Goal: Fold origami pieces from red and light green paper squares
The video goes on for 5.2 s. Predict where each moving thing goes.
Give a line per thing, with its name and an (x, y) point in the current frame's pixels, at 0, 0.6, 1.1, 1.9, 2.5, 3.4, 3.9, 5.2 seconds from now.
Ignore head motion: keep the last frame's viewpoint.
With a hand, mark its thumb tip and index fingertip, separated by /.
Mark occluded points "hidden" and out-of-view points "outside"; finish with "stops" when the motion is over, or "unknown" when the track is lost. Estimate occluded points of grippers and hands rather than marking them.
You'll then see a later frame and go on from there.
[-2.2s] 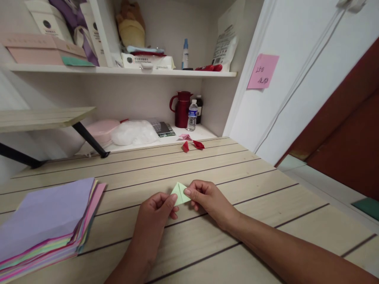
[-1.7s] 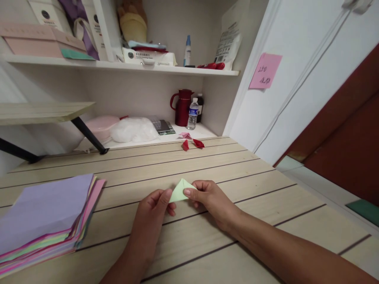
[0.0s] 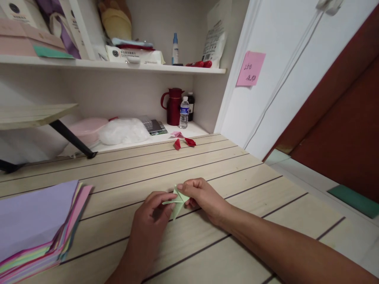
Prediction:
light green origami paper: (178, 201) (173, 195) (172, 193) (170, 194) (170, 200) (168, 199) (175, 209) (176, 198)
left hand: (174, 203)/(177, 199) (167, 198)/(154, 183) (167, 194)/(168, 190) (173, 202)/(171, 195) (172, 202)/(169, 205) (164, 194)/(168, 204) (173, 202)/(168, 217) (178, 204)/(177, 199)
right hand: (175, 185)/(185, 200) (172, 192)/(178, 198) (178, 183)/(179, 194) (174, 191)/(177, 198) (176, 185)/(173, 209) (171, 195)/(178, 202) (169, 205)/(178, 203) (176, 186)/(174, 195)

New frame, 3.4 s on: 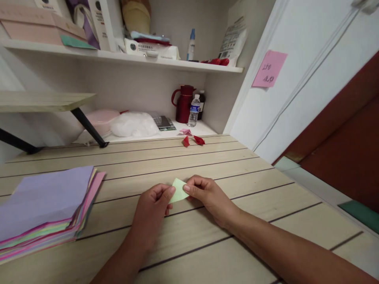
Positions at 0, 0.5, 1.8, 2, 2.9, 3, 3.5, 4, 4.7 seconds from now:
light green origami paper: (179, 191) (185, 201) (188, 191) (186, 193) (186, 199) (188, 202) (177, 198) (186, 200) (183, 201)
left hand: (175, 186)/(178, 196) (184, 194)/(178, 208) (189, 196)/(188, 192) (186, 196)/(186, 192) (185, 194)/(185, 196) (186, 194)/(185, 197) (180, 190)/(179, 192) (185, 191)/(186, 196) (183, 193)/(184, 196)
right hand: (183, 187)/(188, 195) (181, 197)/(188, 196) (188, 178)/(185, 187) (188, 180)/(188, 190) (185, 187)/(190, 177) (183, 188)/(190, 181) (182, 185)/(180, 197) (182, 186)/(177, 185) (181, 188)/(179, 195)

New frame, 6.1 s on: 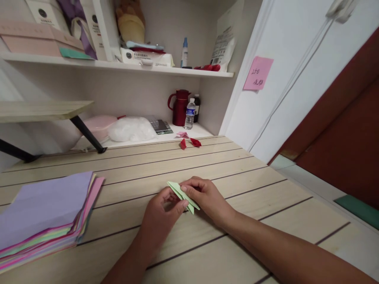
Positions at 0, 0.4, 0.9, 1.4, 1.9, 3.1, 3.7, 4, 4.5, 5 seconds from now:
light green origami paper: (184, 196) (184, 197) (177, 191) (178, 192) (182, 193) (182, 203) (184, 196) (181, 195) (184, 202) (193, 208)
left hand: (186, 201)/(184, 197) (187, 203)/(186, 204) (180, 200)/(182, 204) (179, 200)/(179, 206) (179, 194)/(181, 199) (176, 203)/(177, 199) (173, 197)/(172, 193) (168, 198)/(170, 198) (166, 207)/(171, 185) (177, 215)/(179, 191)
right hand: (180, 188)/(178, 191) (179, 187)/(178, 197) (177, 192)/(174, 200) (180, 186)/(175, 197) (180, 190)/(173, 187) (189, 203)/(176, 183) (185, 187)/(186, 188) (192, 192)/(192, 189) (189, 197)/(189, 188) (193, 200)/(201, 197)

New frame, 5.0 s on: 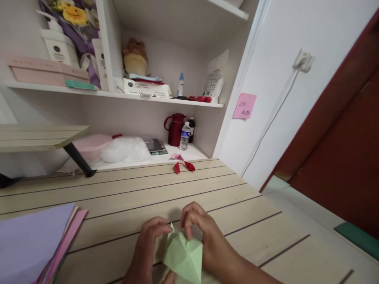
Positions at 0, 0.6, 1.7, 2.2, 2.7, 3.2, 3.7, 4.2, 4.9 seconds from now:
light green origami paper: (184, 256) (186, 258) (179, 254) (173, 227) (165, 243) (172, 254) outside outside outside
left hand: (166, 264)/(170, 233) (169, 254)/(164, 262) (160, 228)/(150, 236) unknown
right hand: (184, 245)/(193, 243) (185, 244)/(189, 236) (189, 253)/(188, 226) (190, 257)/(178, 217) (182, 236)/(193, 240) (191, 245)/(199, 260) (203, 250)/(195, 226) outside outside

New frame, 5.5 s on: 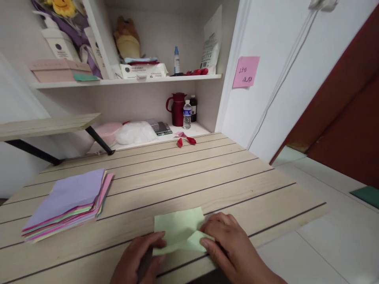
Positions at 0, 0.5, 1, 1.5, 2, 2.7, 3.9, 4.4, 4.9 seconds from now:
light green origami paper: (181, 231) (180, 232) (180, 231) (182, 230) (185, 247) (177, 244) (178, 246) (188, 270) (198, 260)
right hand: (203, 240)/(203, 245) (195, 221)/(200, 221) (195, 221)/(202, 220) (207, 219)/(200, 204) (211, 275)/(193, 247) (190, 229)/(197, 229) outside/(193, 243) (194, 261)/(197, 260) (177, 235)/(188, 225)

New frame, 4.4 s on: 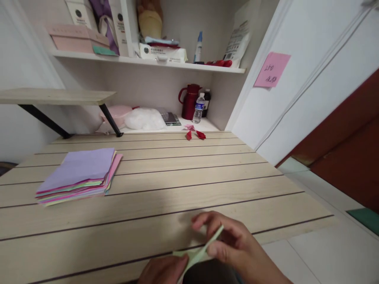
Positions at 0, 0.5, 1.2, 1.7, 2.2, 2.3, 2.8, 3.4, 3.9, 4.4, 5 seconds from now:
light green origami paper: (198, 252) (204, 245) (192, 232) (192, 240) (187, 233) (185, 233) (183, 231) (185, 200) (179, 175) (177, 175) (174, 176)
right hand: (206, 245)/(207, 245) (183, 219)/(196, 212) (219, 274)/(201, 241) (214, 267)/(197, 242) (193, 227)/(203, 228) (192, 224)/(201, 224) (191, 222)/(200, 224) (210, 201)/(199, 184) (192, 198)/(181, 182) (194, 197)/(184, 181) (183, 176)/(178, 167)

